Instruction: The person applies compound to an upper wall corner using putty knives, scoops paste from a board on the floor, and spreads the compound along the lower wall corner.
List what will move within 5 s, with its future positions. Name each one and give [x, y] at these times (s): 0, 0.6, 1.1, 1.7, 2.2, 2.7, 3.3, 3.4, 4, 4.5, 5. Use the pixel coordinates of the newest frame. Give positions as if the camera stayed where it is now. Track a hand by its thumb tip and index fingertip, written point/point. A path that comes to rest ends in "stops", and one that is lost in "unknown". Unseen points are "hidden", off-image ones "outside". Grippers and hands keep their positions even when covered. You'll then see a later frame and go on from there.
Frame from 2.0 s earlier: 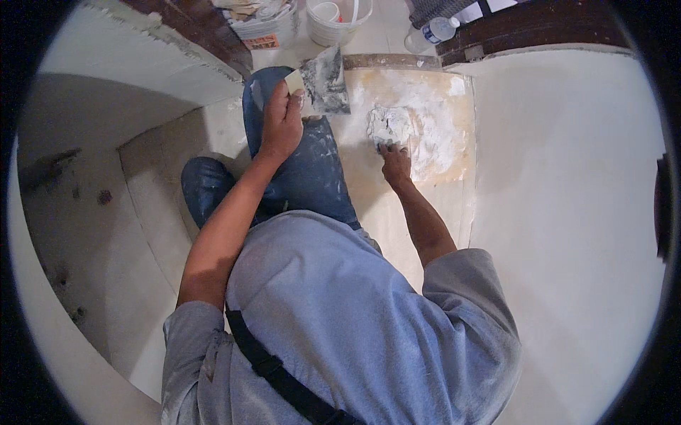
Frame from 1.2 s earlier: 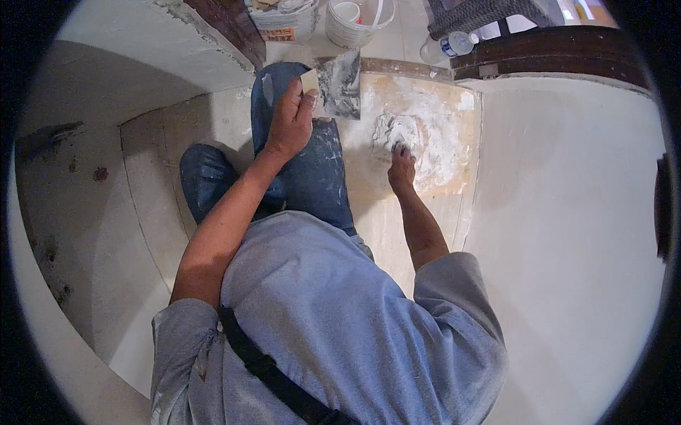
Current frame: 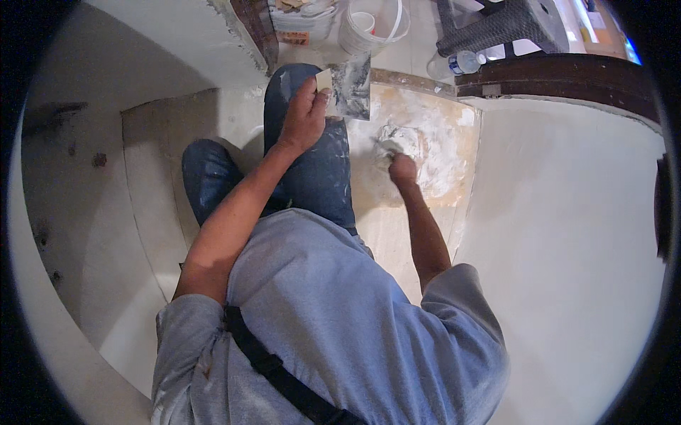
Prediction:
wide metal scraper with cream handle: [346, 89] [345, 91] [361, 90] [354, 86] [333, 69] [334, 79] [340, 79] [362, 96] [395, 146] [404, 142] [408, 132]
wide metal scraper with blue handle: [393, 152] [387, 156] [405, 144] [392, 147] [407, 146] [407, 147] [426, 168] [428, 167] [429, 173] [392, 190] [407, 159]
left hand: [325, 92]/[325, 89] [327, 92]/[325, 90] [336, 94]/[332, 81] [333, 88]/[327, 81] [322, 80]/[326, 72] [312, 80]/[319, 73] [318, 82]/[319, 73] [347, 92]/[344, 83] [383, 143]/[375, 135] [394, 137]/[384, 122] [402, 138]/[395, 128]
right hand: [393, 161]/[390, 152] [391, 171]/[391, 158] [406, 157]/[404, 143] [391, 161]/[392, 157] [418, 157]/[419, 154] [410, 168]/[403, 154] [428, 168]/[426, 163] [441, 177]/[437, 172] [431, 186]/[431, 179] [403, 200]/[403, 189] [416, 184]/[416, 168]

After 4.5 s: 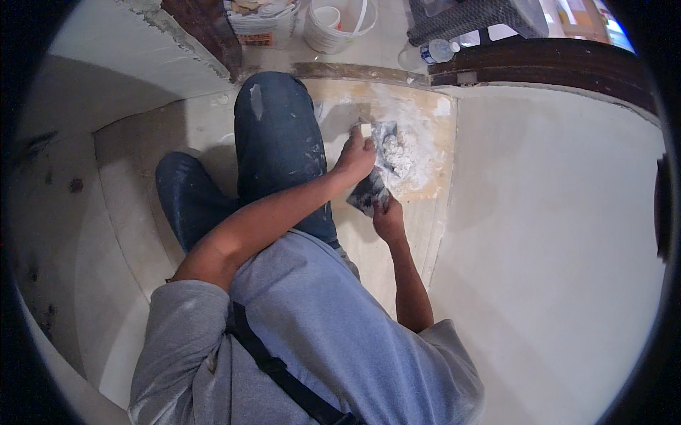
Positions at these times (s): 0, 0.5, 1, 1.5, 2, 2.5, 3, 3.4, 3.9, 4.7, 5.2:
wide metal scraper with cream handle: [379, 143] [382, 132] [372, 146] [385, 141] [380, 152] [382, 158] [377, 151] [370, 119] [375, 150] [326, 87] [362, 95]
wide metal scraper with blue handle: [369, 192] [383, 160] [416, 157] [390, 187] [404, 165] [391, 185] [397, 189] [389, 156] [355, 163] [315, 116] [332, 106]
left hand: [368, 140]/[356, 123] [376, 140]/[369, 128] [363, 131]/[362, 133] [372, 131]/[378, 135] [368, 135]/[363, 127] [376, 145]/[383, 151] [364, 136]/[357, 133] [354, 114]/[354, 114] [362, 140]/[366, 141] [296, 104]/[303, 90] [332, 99]/[345, 110]
right hand: [381, 201]/[381, 190] [393, 185]/[393, 169] [422, 165]/[418, 160] [406, 184]/[405, 177] [407, 175]/[407, 163] [395, 183]/[391, 179] [405, 193]/[404, 181] [401, 157]/[401, 155] [373, 151]/[367, 143] [306, 145]/[316, 144] [397, 183]/[387, 185]

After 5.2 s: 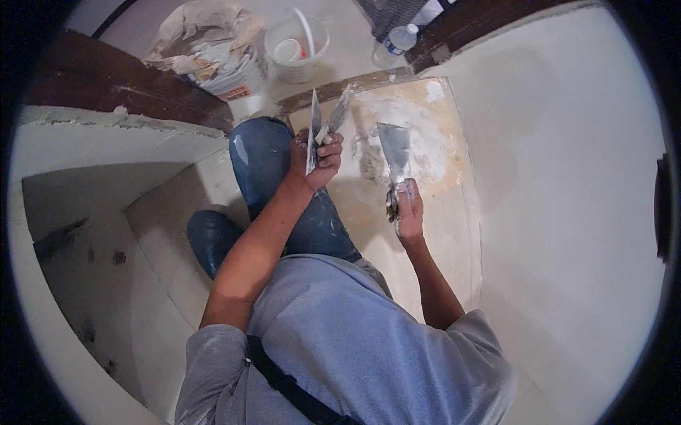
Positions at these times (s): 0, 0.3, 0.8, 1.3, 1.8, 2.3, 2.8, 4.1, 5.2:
wide metal scraper with cream handle: [336, 115] [345, 138] [336, 124] [317, 123] [316, 123] [315, 120] [320, 118] [314, 120] [314, 120]
wide metal scraper with blue handle: [313, 135] [331, 151] [318, 150] [308, 153] stops
narrow putty knife with dark handle: [396, 161] [386, 166] [399, 163] [389, 208] [393, 170] [409, 146] [400, 162] [410, 148] [418, 149]
left hand: [310, 129]/[326, 134] [333, 142]/[350, 148] [304, 133]/[317, 134] [290, 147]/[282, 124] [295, 152]/[284, 130] [291, 145]/[284, 125] [285, 142]/[283, 123] [296, 152]/[287, 121] [283, 130]/[291, 121]
right hand: [401, 186]/[393, 190] [391, 189]/[398, 189] [403, 185]/[412, 183] [388, 222]/[398, 216] [390, 179]/[401, 177] [415, 153]/[421, 154] [400, 167]/[405, 163] [416, 150]/[421, 146] [427, 157]/[430, 154]

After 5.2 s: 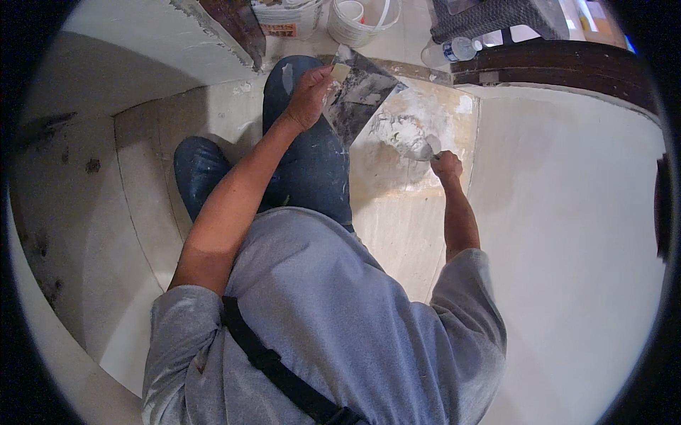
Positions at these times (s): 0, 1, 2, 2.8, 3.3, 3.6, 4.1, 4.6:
narrow putty knife with dark handle: [431, 152] [395, 145] [380, 144] [381, 161] [402, 144] [410, 143] [417, 141] [415, 155]
right hand: [437, 162]/[440, 161] [396, 160]/[400, 154] [380, 161]/[382, 156] [382, 176]/[382, 168] [409, 158]/[405, 148] [417, 158]/[411, 148] [427, 157]/[421, 147] [419, 172]/[416, 162]

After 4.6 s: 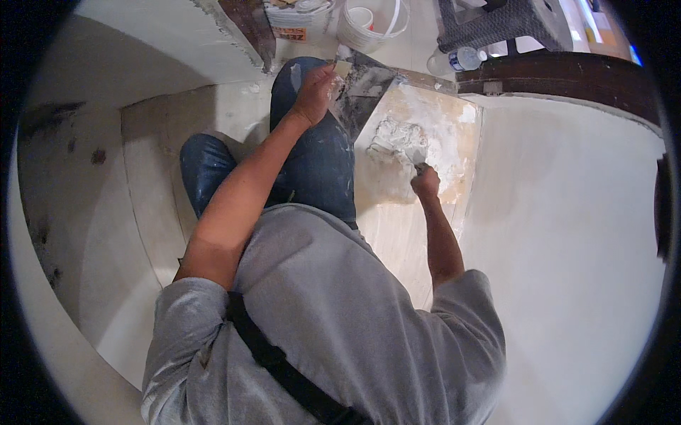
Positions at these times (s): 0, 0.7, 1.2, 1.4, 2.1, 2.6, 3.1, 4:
narrow putty knife with dark handle: [417, 159] [405, 160] [393, 174] [394, 166] [386, 178] [415, 191] [428, 164] [408, 188]
right hand: [421, 177]/[418, 167] [401, 177]/[402, 167] [389, 189]/[393, 178] [389, 188]/[390, 176] [380, 194]/[382, 184] [415, 207]/[421, 205] [427, 169]/[428, 163] [411, 201]/[414, 196]

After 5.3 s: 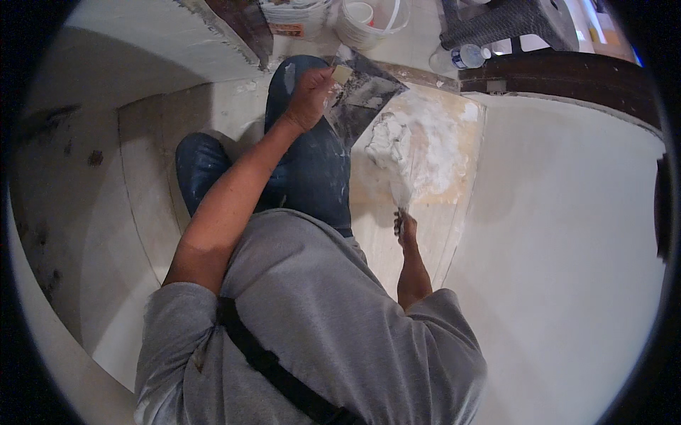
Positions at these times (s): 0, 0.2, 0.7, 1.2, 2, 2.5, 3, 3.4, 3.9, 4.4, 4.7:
narrow putty knife with dark handle: [401, 202] [404, 161] [405, 140] [413, 155] [376, 169] [426, 155] [415, 150] [415, 142] [400, 147] [405, 141] [417, 152]
right hand: [402, 207]/[395, 210] [408, 169]/[403, 174] [407, 158]/[411, 154] [415, 170]/[423, 170] [381, 174]/[372, 178] [418, 163]/[417, 168] [405, 162]/[414, 170] [409, 159]/[415, 167] [401, 156]/[395, 167] [407, 150]/[404, 163] [417, 157]/[418, 170]

